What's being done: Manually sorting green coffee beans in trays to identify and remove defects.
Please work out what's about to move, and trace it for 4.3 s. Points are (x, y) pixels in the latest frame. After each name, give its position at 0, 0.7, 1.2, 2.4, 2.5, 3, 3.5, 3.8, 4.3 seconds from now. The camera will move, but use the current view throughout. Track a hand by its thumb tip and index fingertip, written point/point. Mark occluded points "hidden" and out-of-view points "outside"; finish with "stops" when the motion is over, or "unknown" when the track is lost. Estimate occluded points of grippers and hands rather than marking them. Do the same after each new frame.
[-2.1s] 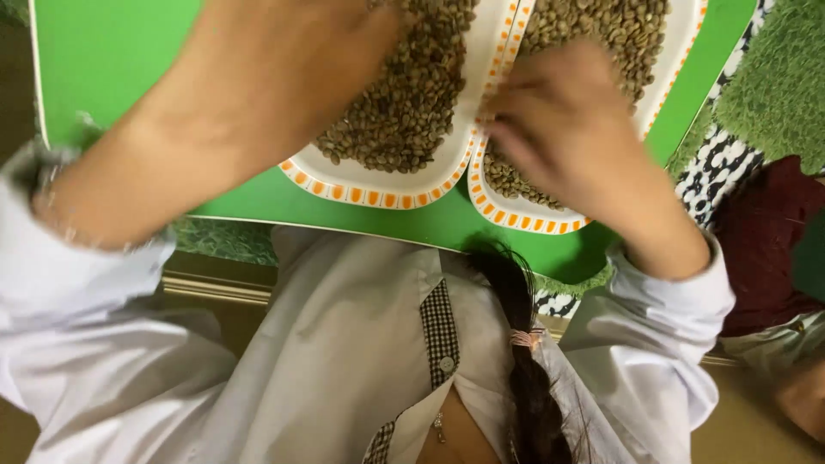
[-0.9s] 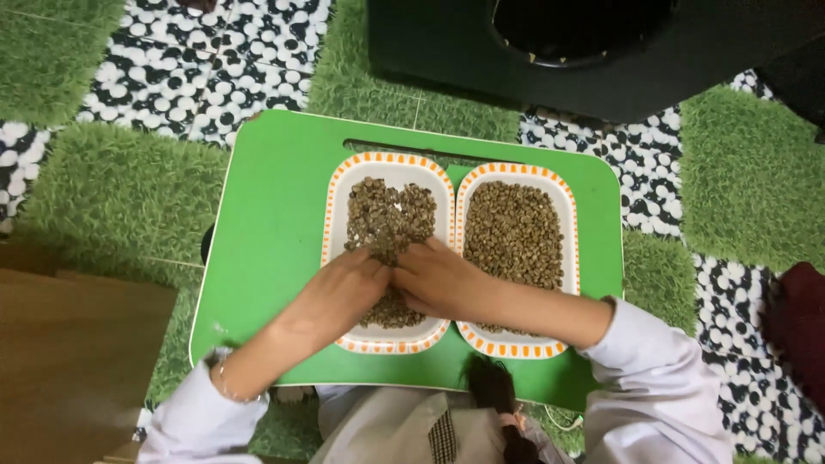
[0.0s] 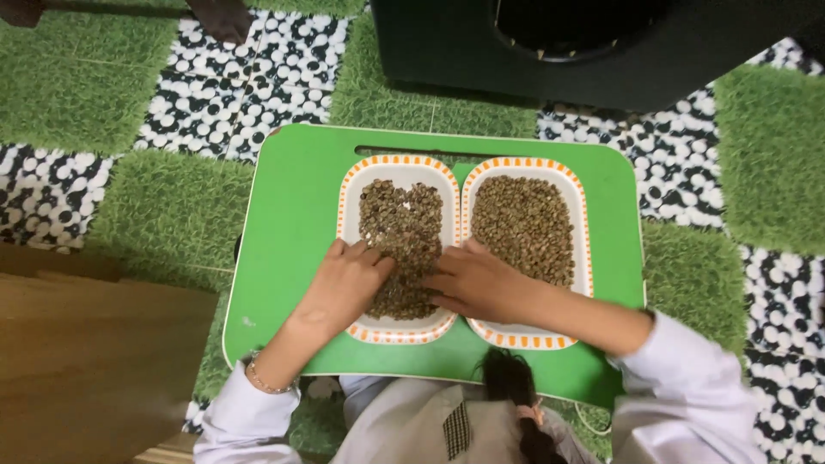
left hand: (379, 271)/(389, 269) (379, 273)/(383, 274) (476, 272)/(479, 268) (377, 248)/(375, 236) (377, 249)/(374, 238) (387, 246)/(382, 243) (407, 253)/(408, 250) (451, 260)/(450, 251) (433, 243)/(449, 226)
right hand: (434, 301)/(434, 284) (399, 283)/(405, 277) (522, 268)/(527, 263) (392, 254)/(400, 247) (398, 252)/(410, 249) (500, 264)/(507, 262) (505, 265)/(508, 259) (496, 258)/(507, 260) (500, 246)/(500, 237)

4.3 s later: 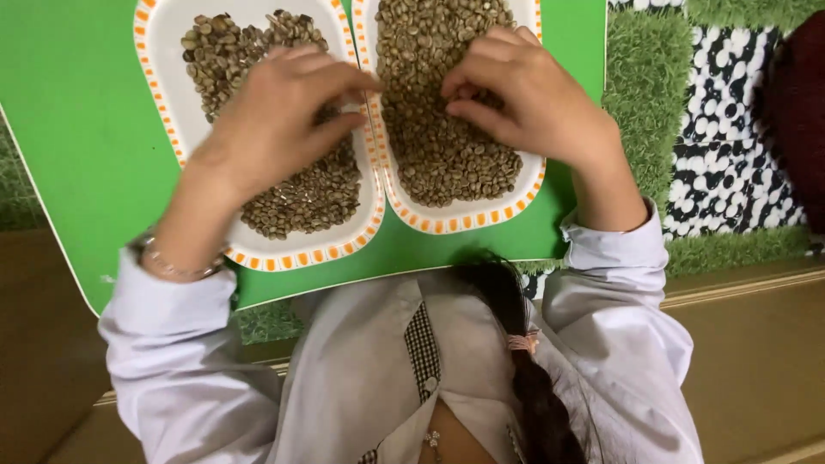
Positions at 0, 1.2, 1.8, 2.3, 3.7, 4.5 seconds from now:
left hand: (355, 121)/(374, 89) (268, 132)/(269, 104) (232, 89)/(224, 86) (210, 100)/(202, 68) (266, 113)/(244, 99) (399, 116)/(399, 127)
right hand: (454, 109)/(453, 95) (406, 184)/(410, 148) (316, 168)/(303, 139) (290, 85)/(279, 70) (290, 142)/(285, 133) (455, 138)/(447, 123)

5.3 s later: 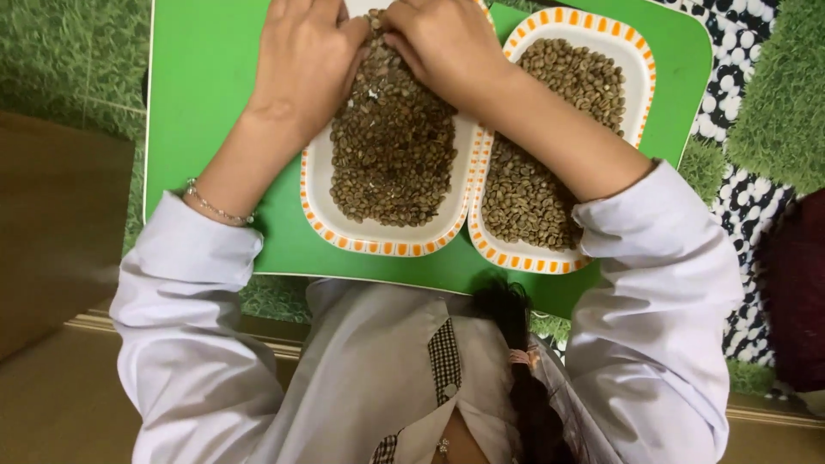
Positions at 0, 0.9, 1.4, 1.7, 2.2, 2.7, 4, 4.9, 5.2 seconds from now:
left hand: (364, 44)/(353, 37) (417, 52)/(416, 54) (461, 109)/(455, 113) (360, 152)/(358, 142) (348, 142)/(341, 145) (348, 158)/(340, 146) (386, 142)/(378, 118) (353, 150)/(363, 143) (354, 147)/(355, 141)
right hand: (395, 38)/(398, 30) (558, 101)/(558, 78) (530, 146)/(531, 126) (448, 180)/(440, 166) (414, 164)/(402, 149) (380, 156)/(370, 150) (454, 174)/(451, 165) (416, 176)/(425, 166) (431, 163)/(423, 157)

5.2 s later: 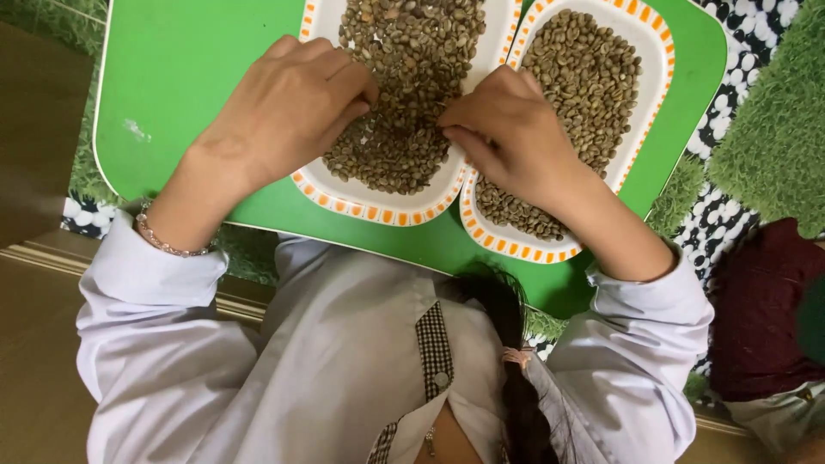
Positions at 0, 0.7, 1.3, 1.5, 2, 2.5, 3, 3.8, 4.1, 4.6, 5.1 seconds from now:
left hand: (360, 102)/(362, 95) (363, 81)/(365, 78) (371, 89)/(372, 88) (366, 94)/(380, 79) (418, 111)/(430, 117) (500, 136)/(551, 137) (519, 173)/(540, 165) (417, 143)/(404, 129) (430, 151)/(424, 143) (425, 162)/(416, 143) (400, 133)/(397, 109)
right hand: (452, 134)/(445, 126) (494, 141)/(500, 128) (427, 136)/(421, 122) (429, 134)/(429, 129) (524, 159)/(523, 161) (521, 146)/(519, 150) (509, 177)/(505, 173) (486, 173)/(482, 160) (429, 167)/(431, 153) (540, 145)/(555, 139) (447, 134)/(453, 125)

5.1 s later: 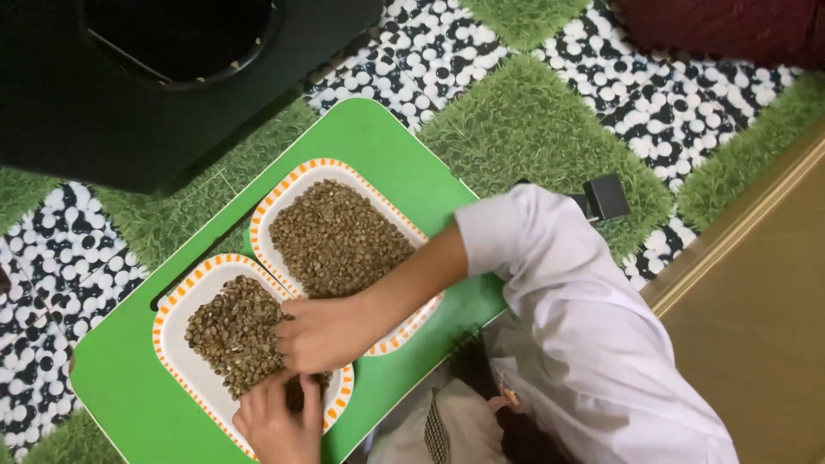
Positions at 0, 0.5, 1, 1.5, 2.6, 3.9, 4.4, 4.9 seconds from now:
left hand: (307, 378)/(290, 375) (277, 394)/(260, 394) (301, 413)/(287, 408) (284, 390)/(276, 392) (356, 298)/(344, 288) (253, 397)/(247, 399) (265, 394)/(266, 397) (255, 402)/(262, 396)
right hand: (307, 363)/(305, 355) (283, 394)/(272, 400) (330, 340)/(331, 332) (302, 355)/(301, 351) (368, 259)/(366, 250) (294, 358)/(279, 365) (293, 372)/(286, 363) (286, 389)/(278, 384)

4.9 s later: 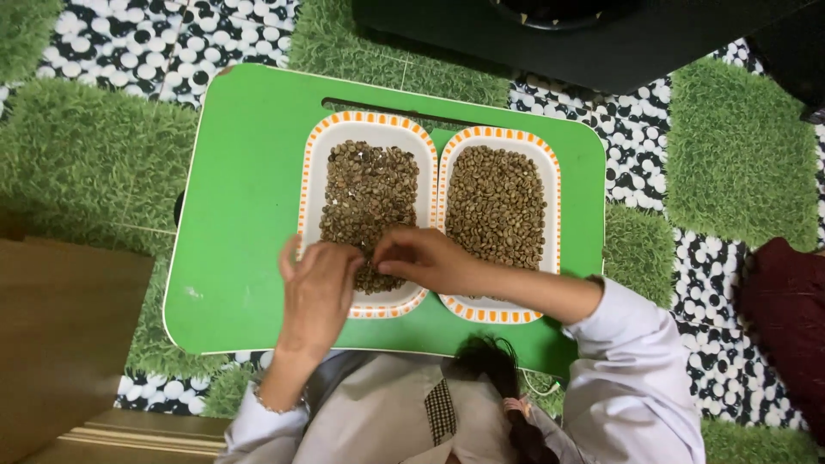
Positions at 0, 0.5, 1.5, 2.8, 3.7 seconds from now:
green coffee bean: (376, 267) (426, 271) hidden hidden hidden
left hand: (357, 256)/(358, 257) (415, 273)/(421, 267) (456, 282)/(457, 274) (371, 270)/(358, 270) (362, 267)/(353, 273)
right hand: (382, 272)/(378, 263) (441, 264)/(432, 256) (472, 284)/(466, 276) (379, 284)/(385, 271) (406, 268)/(405, 261)

